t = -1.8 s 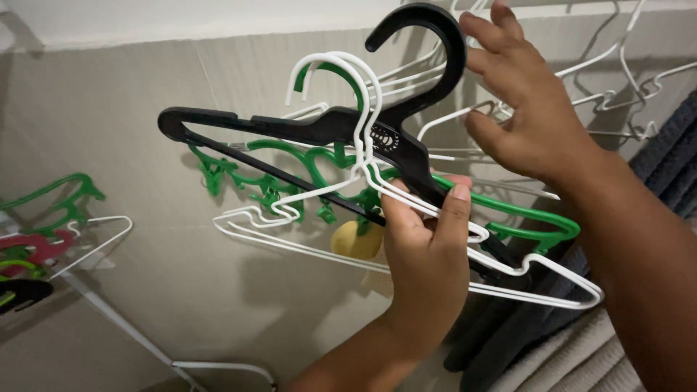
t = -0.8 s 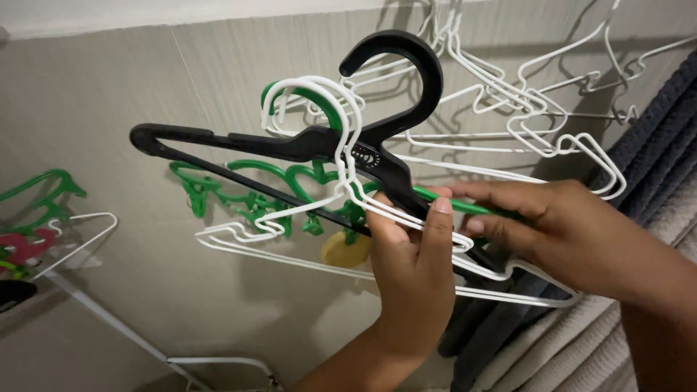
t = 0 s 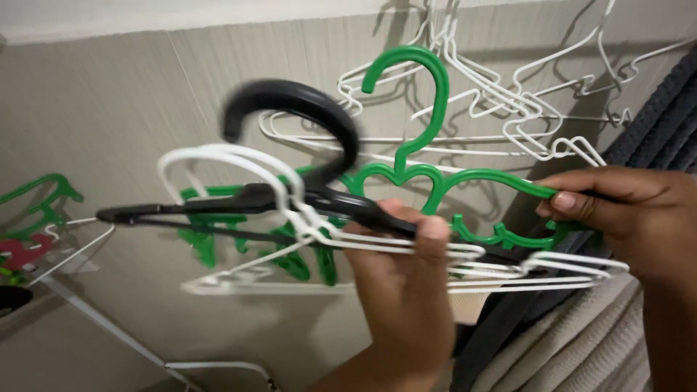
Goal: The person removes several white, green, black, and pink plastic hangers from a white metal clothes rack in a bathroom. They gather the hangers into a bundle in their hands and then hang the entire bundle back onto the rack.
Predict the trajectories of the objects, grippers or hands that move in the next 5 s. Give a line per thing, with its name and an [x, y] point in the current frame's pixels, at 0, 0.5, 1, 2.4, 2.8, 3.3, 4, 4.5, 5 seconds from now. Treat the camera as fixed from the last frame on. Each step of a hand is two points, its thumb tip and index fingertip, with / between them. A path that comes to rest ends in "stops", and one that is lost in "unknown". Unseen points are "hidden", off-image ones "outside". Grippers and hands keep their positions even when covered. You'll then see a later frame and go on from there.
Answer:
green clip hanger with sponges: [394, 201] [404, 186] [447, 132] [443, 110] stops
black plastic hanger: [310, 209] [322, 205] [387, 185] [380, 202] [401, 208] [451, 115] [413, 85] [424, 109] [429, 111]
pair of white wire hangers: [348, 253] [356, 263] [382, 270] [382, 255] [383, 254] [405, 289] [388, 285] [367, 284] [387, 285]
left hand: [437, 230]/[406, 210] [425, 239]/[402, 224] [483, 255]/[468, 237] [450, 224]/[453, 208] [450, 229]/[465, 219] [469, 253]/[484, 231] [449, 248]/[465, 229] [435, 246]/[450, 232] [455, 252]/[464, 236]
right hand: [562, 198]/[549, 185] [561, 200]/[550, 179] [609, 155]/[598, 141] [572, 209]/[540, 198] [499, 258]/[490, 245] [547, 163]/[537, 156] [489, 134]/[481, 125] [533, 137]/[535, 103] [451, 279]/[423, 240]

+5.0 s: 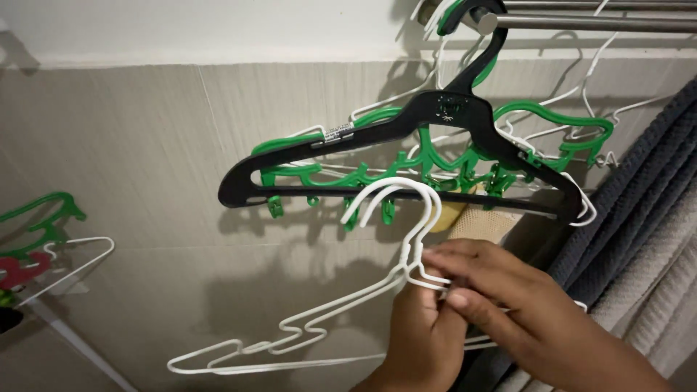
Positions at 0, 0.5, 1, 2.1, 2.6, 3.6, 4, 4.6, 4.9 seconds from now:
pair of white wire hangers: [392, 305] [401, 283] [452, 205] [429, 157] [441, 164] [441, 164] [441, 164] hidden hidden
left hand: [462, 276]/[470, 260] [471, 287]/[465, 254] [369, 262]/[336, 220] [387, 243]/[356, 196] [392, 262]/[365, 219] [305, 329]/[269, 303] [214, 377]/[150, 358] outside outside
right hand: [457, 302]/[430, 261] [488, 280]/[475, 257] [532, 226]/[515, 223] [497, 183]/[500, 155] [469, 224]/[478, 190] [323, 342]/[302, 322] [237, 384]/[208, 352] outside/[66, 380] outside/[69, 352]

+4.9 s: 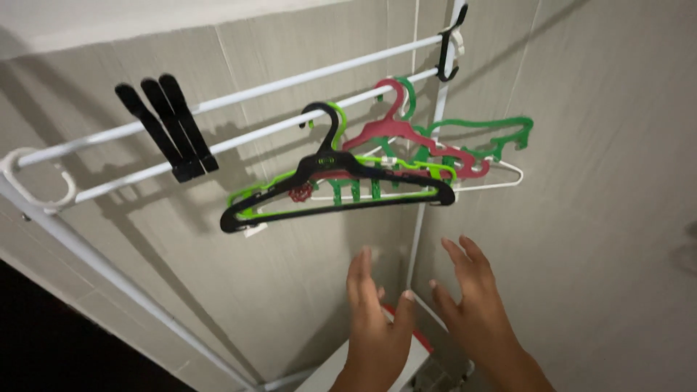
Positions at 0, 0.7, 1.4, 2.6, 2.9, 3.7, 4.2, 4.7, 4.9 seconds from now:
black and lime hanger pair: [332, 182] [332, 182] [339, 192] [333, 176] [332, 175] [335, 169] [352, 169] [359, 216] [364, 238]
left hand: [408, 295]/[365, 251] [393, 268]/[355, 233] [388, 266]/[356, 238] [387, 274]/[365, 245] [389, 276]/[366, 249] [375, 227]/[358, 215] [376, 198]/[372, 191] [383, 252]/[387, 271] [360, 238]/[358, 247]
right hand: [435, 287]/[447, 242] [423, 209]/[450, 169] [427, 215]/[436, 214] [440, 219]/[431, 226] [443, 215]/[429, 224] [445, 219]/[433, 223] [453, 217]/[440, 215] [463, 244]/[457, 236] [461, 257]/[455, 250]

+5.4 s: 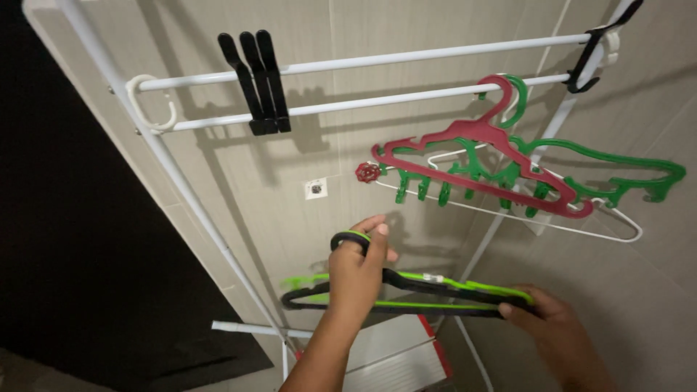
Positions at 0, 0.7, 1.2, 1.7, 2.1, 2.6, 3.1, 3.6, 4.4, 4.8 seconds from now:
black and lime hanger pair: [397, 292] [392, 298] [387, 298] [383, 298] [388, 301] [398, 302] [394, 303] [397, 304] [400, 307] [403, 307]
pink plastic hanger: [479, 155] [466, 157] [448, 143] [404, 238] [410, 259] [421, 270] [422, 289] [427, 290] [433, 295] [436, 295]
left hand: [386, 229]/[382, 222] [413, 251]/[408, 228] [411, 255]/[409, 234] [403, 256]/[384, 219] [406, 254]/[373, 218] [411, 252]/[378, 218] [416, 258]/[391, 230] [422, 264]/[377, 214] [426, 266]/[380, 216] [427, 267]/[382, 218]
right hand: [506, 309]/[503, 301] [555, 228]/[581, 215] [563, 214]/[543, 206] [526, 261]/[509, 253] [519, 274]/[502, 265] [528, 274]/[510, 254] [561, 246]/[553, 241] [590, 218]/[605, 204] [636, 188]/[609, 190] [619, 169]/[598, 153]

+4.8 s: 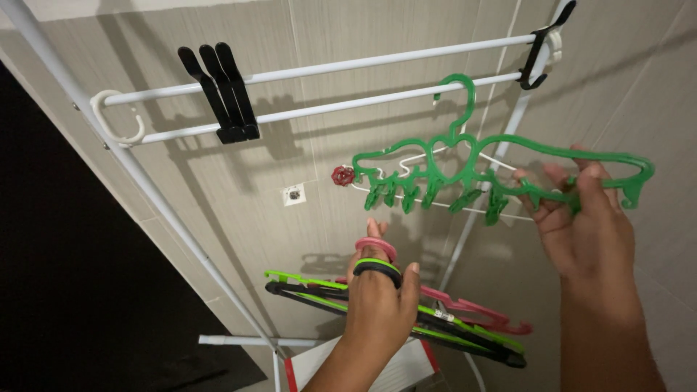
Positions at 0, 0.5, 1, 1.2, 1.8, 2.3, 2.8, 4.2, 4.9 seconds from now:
black and lime hanger pair: [390, 310] [384, 319] [369, 329] [368, 322] [344, 313] [361, 316] [365, 317] [357, 327] [351, 314]
pink plastic hanger: [419, 296] [414, 304] [400, 316] [391, 303] [376, 301] [391, 306] [398, 310] [389, 322] [344, 297]
green clip hanger: [470, 167] [430, 179] [416, 277] [396, 282] [346, 288] [371, 294] [375, 296] [364, 303] [341, 292]
white wire hanger: [470, 183] [470, 183] [470, 183] [470, 183] [470, 183] [444, 193] [452, 196] [374, 292] [315, 275]
left hand: [414, 270]/[368, 223] [408, 275]/[361, 228] [389, 270]/[364, 243] [384, 265]/[354, 233] [366, 266]/[363, 248] [385, 270]/[366, 239] [393, 274]/[366, 235] [395, 277]/[364, 238] [410, 298]/[401, 281]
right hand: [596, 170]/[576, 155] [561, 183]/[541, 177] [528, 269]/[511, 250] [479, 289]/[477, 270] [546, 234]/[543, 229] [518, 230]/[526, 205] [571, 226]/[574, 223] [513, 305]/[505, 304] [398, 367]/[410, 310]

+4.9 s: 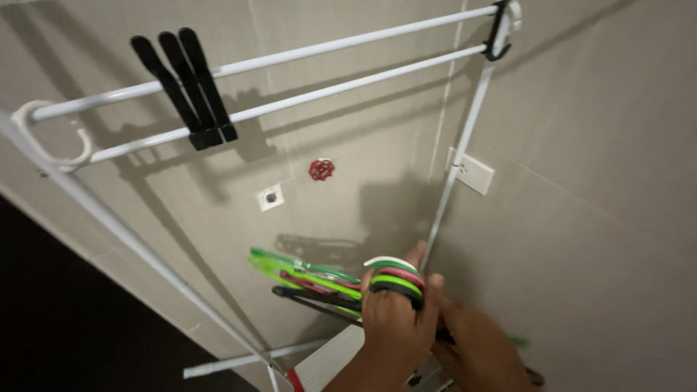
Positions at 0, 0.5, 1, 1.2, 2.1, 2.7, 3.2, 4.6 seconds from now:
black and lime hanger pair: [381, 310] [435, 297] [569, 360] outside outside hidden hidden hidden
pink plastic hanger: [370, 294] [441, 296] [578, 362] outside outside hidden hidden hidden
green clip hanger: [381, 292] [436, 270] [573, 332] [663, 391] outside hidden hidden hidden
white wire hanger: [387, 283] [445, 258] [643, 363] outside hidden hidden hidden hidden
left hand: [439, 281]/[425, 266] [525, 361]/[509, 351] outside outside unknown
right hand: [427, 350]/[429, 292] [461, 379]/[465, 353] outside outside unknown

